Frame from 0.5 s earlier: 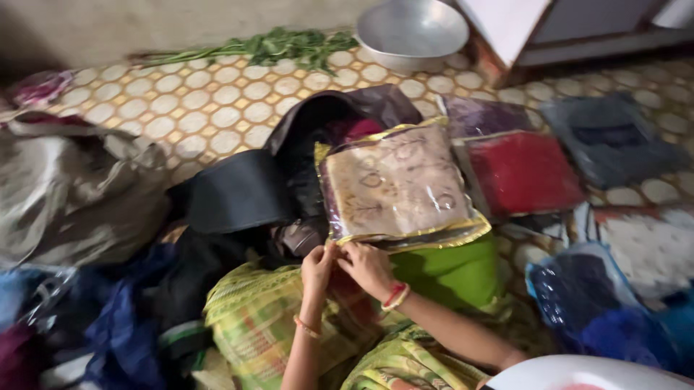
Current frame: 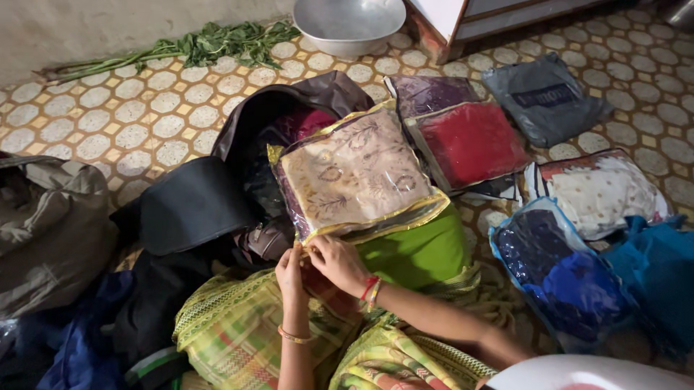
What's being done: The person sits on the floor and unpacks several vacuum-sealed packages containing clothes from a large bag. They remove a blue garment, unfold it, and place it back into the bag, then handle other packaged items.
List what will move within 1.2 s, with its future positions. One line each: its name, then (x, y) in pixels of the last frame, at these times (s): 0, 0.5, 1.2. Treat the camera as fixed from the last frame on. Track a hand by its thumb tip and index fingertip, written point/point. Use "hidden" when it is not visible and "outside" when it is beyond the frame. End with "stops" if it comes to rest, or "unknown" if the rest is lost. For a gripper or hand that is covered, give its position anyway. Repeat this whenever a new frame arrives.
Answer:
left hand: (296, 246)/(302, 253) (293, 246)/(301, 253) (286, 248)/(283, 261)
right hand: (310, 253)/(313, 248) (338, 241)/(344, 242) (449, 184)/(455, 179)

